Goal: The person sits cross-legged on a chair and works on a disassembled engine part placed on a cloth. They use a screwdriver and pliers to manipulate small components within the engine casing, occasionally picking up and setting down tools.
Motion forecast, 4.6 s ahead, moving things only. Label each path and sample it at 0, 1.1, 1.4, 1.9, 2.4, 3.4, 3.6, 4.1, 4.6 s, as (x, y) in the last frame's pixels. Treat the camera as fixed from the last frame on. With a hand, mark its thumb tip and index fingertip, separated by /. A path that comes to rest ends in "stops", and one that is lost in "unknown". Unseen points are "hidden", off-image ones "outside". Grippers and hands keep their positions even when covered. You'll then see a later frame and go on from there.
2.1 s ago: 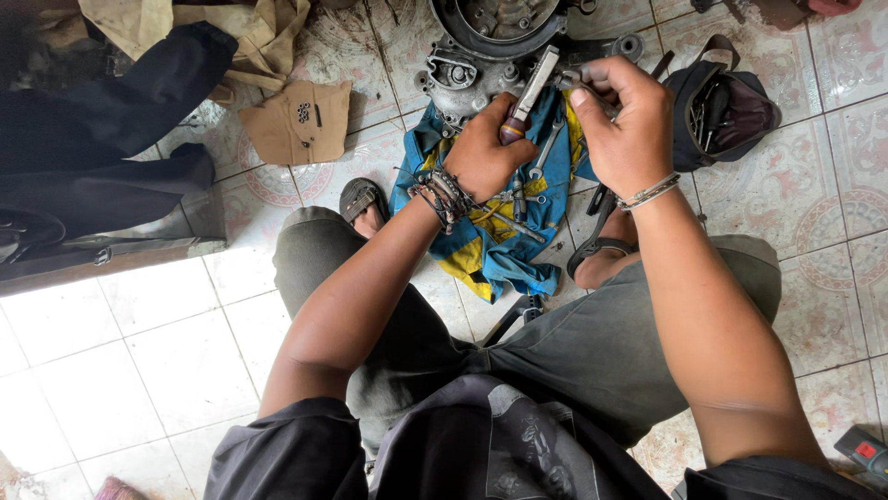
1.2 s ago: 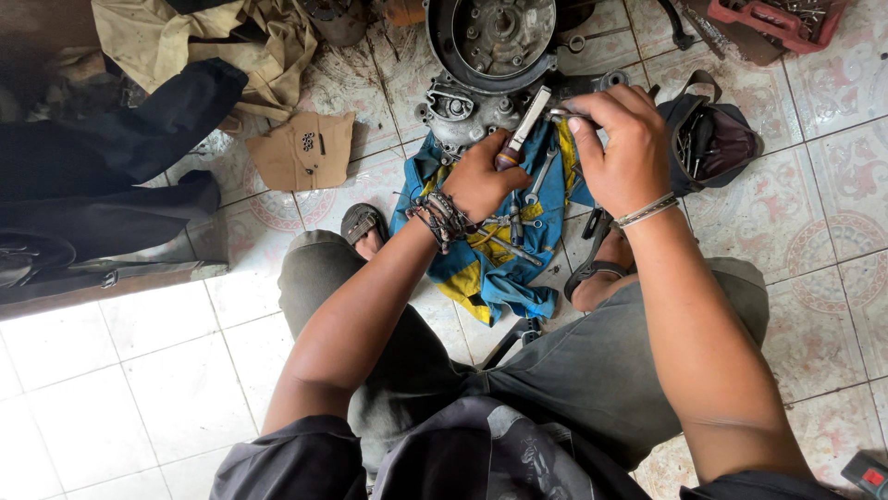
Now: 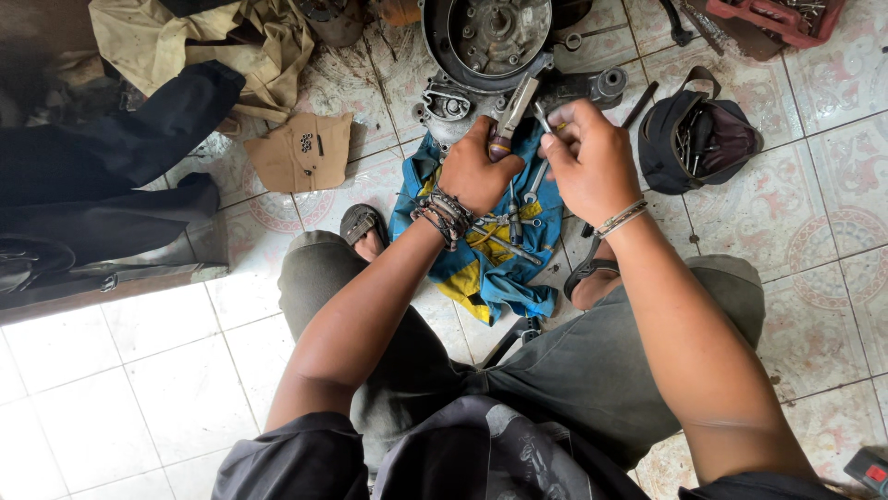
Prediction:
small open-end wrench: (552, 133) (586, 131) (581, 124) (581, 120) (581, 121) (564, 135) (558, 137) (554, 132) (581, 129)
left hand: (516, 169)/(504, 151) (522, 184)/(514, 158) (520, 181)/(513, 157) (520, 183)/(513, 158) (516, 176)/(508, 153) (512, 172)/(499, 151) (517, 170)/(503, 148) (521, 172)/(509, 151) (531, 181)/(522, 158)
right hand: (553, 145)/(552, 133) (563, 139)/(563, 141) (565, 130)/(565, 128) (574, 126)/(568, 119) (578, 132)/(568, 116) (559, 144)/(552, 126) (553, 151)/(546, 132) (550, 143)/(543, 129) (561, 140)/(554, 135)

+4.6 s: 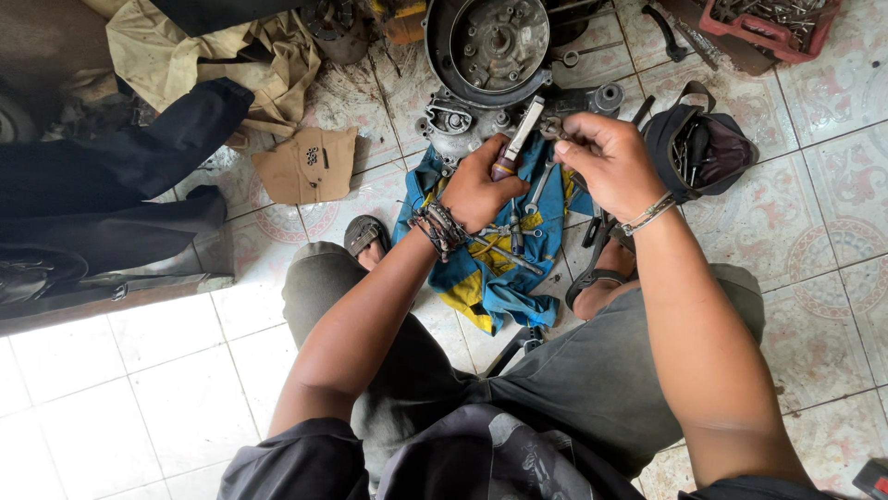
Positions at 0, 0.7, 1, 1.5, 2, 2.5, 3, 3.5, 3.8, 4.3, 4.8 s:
pliers with purple handles: (511, 151) (511, 150) (507, 148) (506, 151) (505, 147) (502, 134) (494, 132) (499, 136) (502, 140) stops
small open-end wrench: (577, 140) (579, 132) (574, 128) (578, 139) (566, 149) (536, 159) (553, 141) stops
small metal bolt with nut: (547, 124) hidden hidden hidden hidden hidden (521, 104) (527, 109) (529, 111) stops
left hand: (530, 190)/(520, 169) (521, 192)/(515, 165) (514, 189)/(508, 166) (504, 184)/(498, 167) (501, 180)/(494, 165) (509, 174)/(497, 158) (520, 171)/(511, 152) (525, 178)/(519, 162) (529, 180)/(522, 166) (529, 184)/(527, 168) (529, 186)/(530, 165)
right hand: (559, 151)/(552, 146) (573, 142)/(566, 134) (576, 138)/(561, 128) (574, 147)/(561, 131) (559, 160)/(550, 137) (536, 168)/(529, 155) (548, 147)/(541, 135) (548, 146)/(548, 130) (546, 144)/(550, 127) (539, 147)/(540, 137) (536, 148)/(542, 142)

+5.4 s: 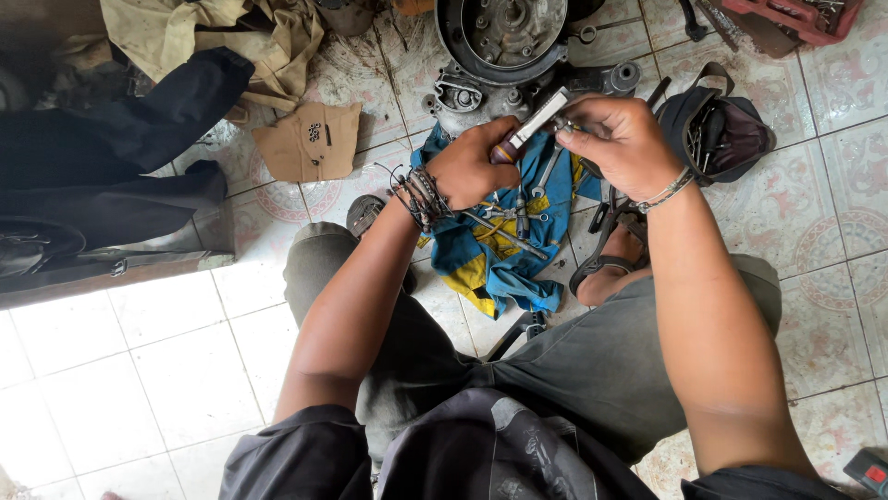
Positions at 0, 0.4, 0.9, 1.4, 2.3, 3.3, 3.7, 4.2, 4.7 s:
pliers with purple handles: (516, 140) (514, 149) (512, 134) (505, 118) (519, 133) (526, 150) (513, 143) (513, 133) (517, 123)
small open-end wrench: (591, 131) (588, 133) (580, 131) (602, 118) (583, 141) (598, 142) (584, 133) (579, 129) (613, 115)
small metal bolt with nut: (562, 119) hidden hidden hidden (559, 103) (568, 127) (565, 119) (560, 109) (555, 99)
left hand: (519, 186)/(523, 162) (507, 185)/(508, 163) (500, 171)/(489, 154) (518, 161)/(502, 145) (538, 184)/(537, 164) (533, 203)/(527, 186) (511, 185)/(506, 164) (511, 166)/(497, 149) (535, 167)/(516, 151)
right hand: (555, 143)/(553, 136) (577, 145)/(571, 131) (575, 143)/(573, 130) (585, 120)/(570, 129) (572, 126)/(548, 138) (594, 134)/(598, 146) (577, 132)/(577, 137) (556, 136)/(571, 131) (577, 112)/(578, 113)

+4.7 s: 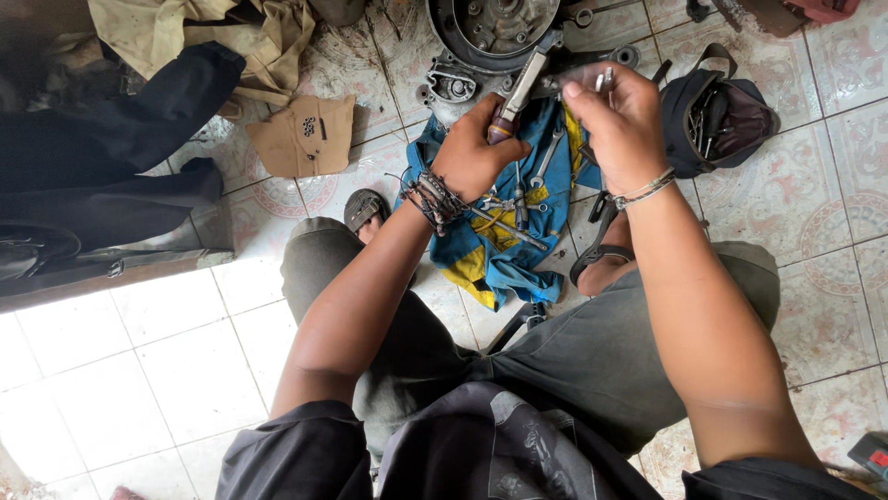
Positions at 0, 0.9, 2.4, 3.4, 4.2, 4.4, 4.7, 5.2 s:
pliers with purple handles: (509, 111) (512, 112) (516, 137) (524, 145) (521, 142) (519, 138) (517, 141) (519, 151)
small open-end wrench: (608, 100) (574, 129) (589, 124) (600, 128) (591, 119) (602, 116) (597, 120) (593, 132)
small metal bolt with nut: (548, 85) (547, 86) (557, 106) (562, 122) (562, 126) (561, 126) (561, 126) (562, 140)
left hand: (530, 156)/(510, 140) (536, 158)/(527, 134) (527, 193)/(536, 183) (528, 200)/(529, 185) (519, 186)/(518, 163) (521, 187)/(525, 161) (516, 190)/(522, 162) (511, 200)/(520, 179)
right hand: (571, 97)/(572, 99) (562, 116)/(541, 118) (569, 131)/(570, 119) (578, 137)/(585, 126) (578, 136)/(584, 124) (590, 133)/(591, 120) (588, 136)/(588, 124) (583, 151)/(581, 140)

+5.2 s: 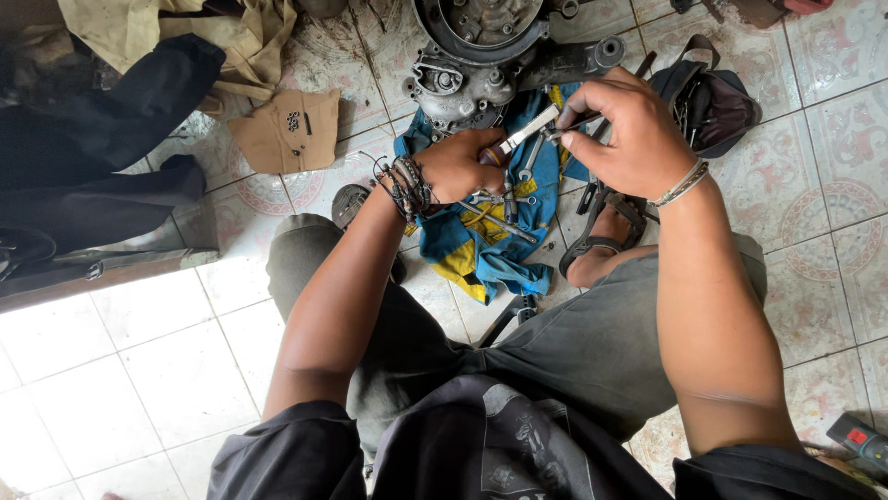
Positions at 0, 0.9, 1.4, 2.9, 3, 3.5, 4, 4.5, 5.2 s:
pliers with purple handles: (508, 144) (505, 124) (507, 110) (508, 121) (509, 121) (507, 120) (503, 116) (500, 113) (505, 122)
small open-end wrench: (581, 124) (570, 127) (550, 141) (580, 115) (580, 116) (580, 115) (585, 106) (564, 122) (565, 125)
small metal bolt with nut: (551, 132) hidden hidden (552, 93) (551, 94) (552, 91) (547, 87) (538, 83) (542, 90)
left hand: (501, 194)/(509, 172) (499, 157)/(481, 142) (513, 147)/(494, 127) (520, 167)/(512, 133) (521, 167)/(511, 135) (520, 166)/(513, 131) (521, 161)/(507, 136) (521, 161)/(510, 139) (527, 175)/(534, 147)
right hand: (572, 143)/(570, 133) (558, 138)/(567, 115) (537, 127)/(531, 125) (561, 98)/(566, 117) (562, 99)/(558, 114) (568, 90)/(580, 121) (587, 90)/(591, 108) (555, 111)/(544, 114) (560, 120)/(544, 122)

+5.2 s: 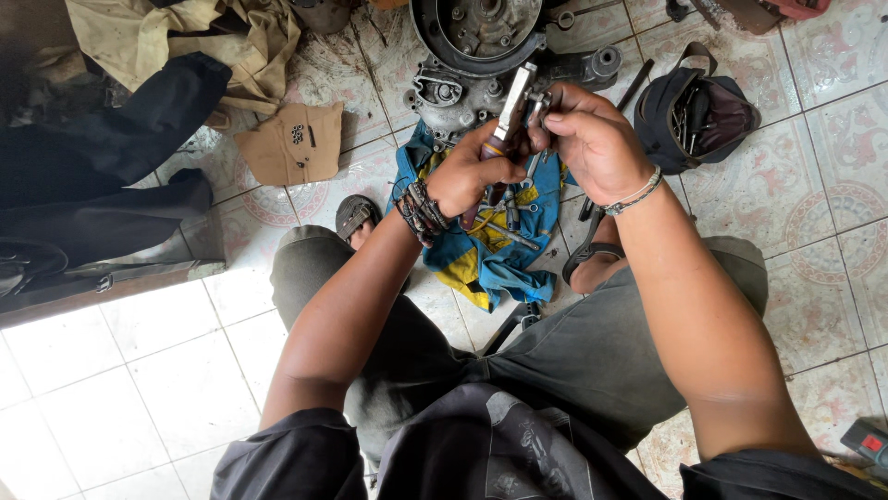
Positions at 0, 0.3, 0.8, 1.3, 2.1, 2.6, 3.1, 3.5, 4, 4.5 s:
pliers with purple handles: (501, 132) (502, 131) (507, 138) (503, 131) (498, 135) (493, 138) (483, 126) (487, 112) (483, 113) (498, 125)
small open-end wrench: (559, 133) (557, 133) (562, 132) (558, 127) (570, 118) (565, 119) (552, 112) (535, 116) (548, 114) (571, 110)
left hand: (524, 183)/(529, 155) (525, 182)/(530, 156) (526, 191)/(539, 155) (526, 181)/(533, 155) (507, 177)/(513, 144) (503, 186)/(511, 155) (479, 159)/(474, 137) (492, 154)/(480, 130) (506, 156)/(496, 137) (516, 168)/(503, 145)
right hand: (553, 129)/(538, 131) (552, 129)/(538, 132) (557, 130)/(540, 117) (551, 128)/(542, 131) (551, 127)/(549, 121) (547, 128)/(541, 123) (549, 124)/(541, 111) (533, 127)/(538, 109) (528, 121)/(532, 109) (536, 104)/(549, 121)

